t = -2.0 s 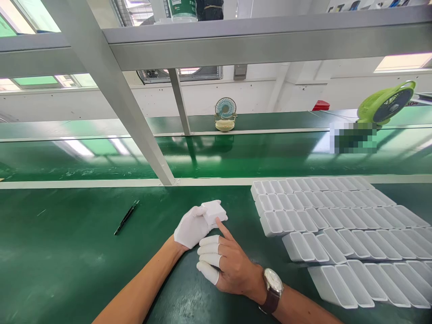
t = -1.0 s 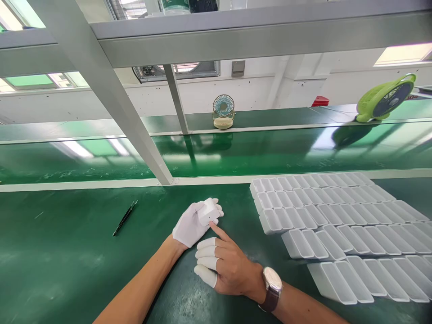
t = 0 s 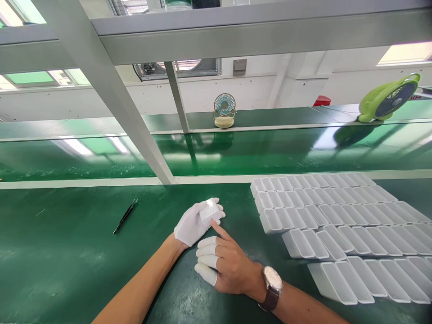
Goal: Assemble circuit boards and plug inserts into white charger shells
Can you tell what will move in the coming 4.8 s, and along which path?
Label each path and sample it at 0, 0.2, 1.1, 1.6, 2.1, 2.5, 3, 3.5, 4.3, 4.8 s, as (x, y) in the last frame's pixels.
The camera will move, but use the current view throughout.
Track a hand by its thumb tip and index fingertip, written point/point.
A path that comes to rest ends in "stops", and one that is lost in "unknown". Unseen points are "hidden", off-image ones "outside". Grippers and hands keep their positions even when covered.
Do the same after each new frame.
left hand: (208, 202)/(218, 200) (207, 201)/(218, 199) (204, 199)/(216, 197) (207, 202)/(218, 199) (206, 202)/(218, 199) (211, 204)/(214, 194) (215, 215)/(218, 198) (215, 215)/(217, 197) (215, 216)/(213, 192) (210, 219)/(214, 191)
right hand: (201, 266)/(197, 266) (201, 267)/(197, 267) (200, 271)/(198, 272) (200, 269)/(199, 271) (199, 273)/(197, 272) (198, 275)/(197, 273) (197, 280)/(195, 271) stops

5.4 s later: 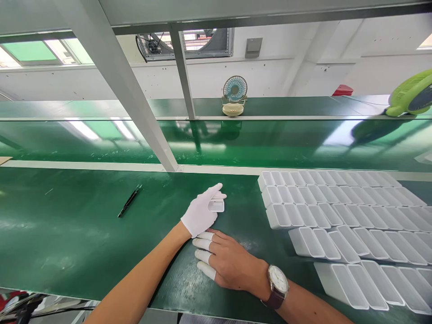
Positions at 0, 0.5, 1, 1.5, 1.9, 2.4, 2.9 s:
white charger shell: (216, 205) (216, 205) (219, 207) (220, 207) (218, 200) (213, 197) (215, 197)
left hand: (215, 210)/(222, 185) (213, 209)/(222, 185) (214, 210)/(224, 187) (214, 212)/(222, 187) (218, 207)/(215, 181) (213, 194)/(209, 178) (208, 194)/(214, 192)

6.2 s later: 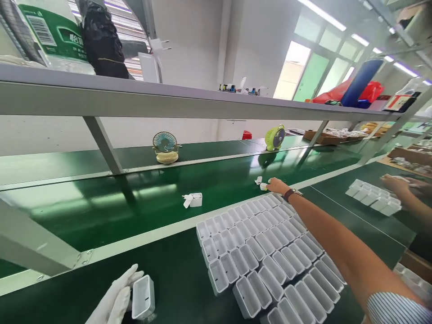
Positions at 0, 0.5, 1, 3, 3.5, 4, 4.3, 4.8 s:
white charger shell: (140, 302) (140, 301) (138, 302) hidden hidden (132, 303) outside (104, 318)
circuit board with wired white plug insert: (263, 185) (249, 185) hidden hidden hidden outside outside outside
right hand: (265, 187)/(267, 185) (248, 186)/(251, 184) unknown

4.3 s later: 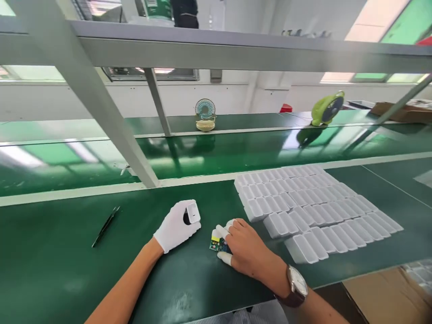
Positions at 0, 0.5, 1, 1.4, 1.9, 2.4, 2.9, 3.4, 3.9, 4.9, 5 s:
white charger shell: (192, 212) (183, 207) (182, 201) (182, 201) (182, 201) (182, 201) (182, 201) (182, 201) (182, 201) (191, 212) (190, 211)
circuit board with wired white plug insert: (219, 242) (202, 225) (204, 223) (206, 225) (205, 225) (204, 222) (203, 224) (203, 222) (205, 217) (207, 212) (207, 212)
left hand: (196, 221)/(194, 202) (187, 216)/(183, 198) (203, 233)/(203, 207) (209, 232)/(210, 212) (197, 235)/(208, 207) (198, 229)/(207, 206) (202, 230)/(207, 210) (200, 230)/(203, 211) (190, 213)/(174, 186) (195, 225)/(205, 209) (195, 225)/(205, 213)
right hand: (221, 253)/(225, 244) (206, 234)/(203, 211) (218, 219)/(216, 206) (220, 217)/(212, 205) (221, 216)/(217, 220) (209, 234)/(206, 206) (212, 234)/(205, 211) (213, 233)/(208, 205) (215, 227)/(211, 203) (217, 223)/(215, 201) (217, 223)/(215, 202)

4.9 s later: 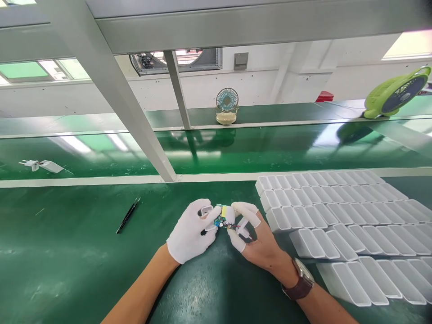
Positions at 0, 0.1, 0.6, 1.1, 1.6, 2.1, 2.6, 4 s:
left hand: (210, 227)/(221, 212) (210, 227)/(222, 217) (208, 224)/(204, 196) (206, 224)/(208, 197) (211, 224)/(217, 222) (207, 226)/(204, 196) (207, 227)/(211, 198) (210, 227)/(214, 200)
right hand: (235, 230)/(234, 207) (235, 231)/(233, 208) (236, 229)/(233, 207) (235, 229)/(233, 206) (234, 226)/(239, 198) (233, 228)/(235, 204) (234, 232)/(228, 208) (234, 232)/(227, 208)

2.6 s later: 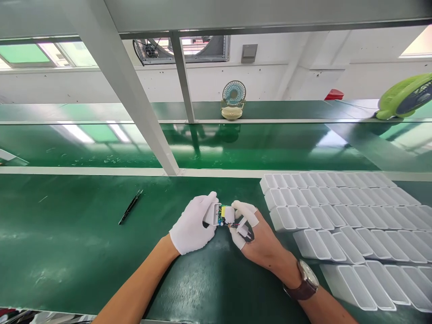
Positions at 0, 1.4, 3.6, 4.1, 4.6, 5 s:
white charger shell: (212, 214) (213, 216) hidden (219, 220) stops
circuit board with wired white plug insert: (226, 215) (226, 216) hidden (216, 208) stops
right hand: (238, 228)/(234, 204) (238, 229)/(232, 204) (230, 229)/(228, 206) (228, 229)/(219, 218) (229, 230)/(220, 223) (229, 230)/(219, 219)

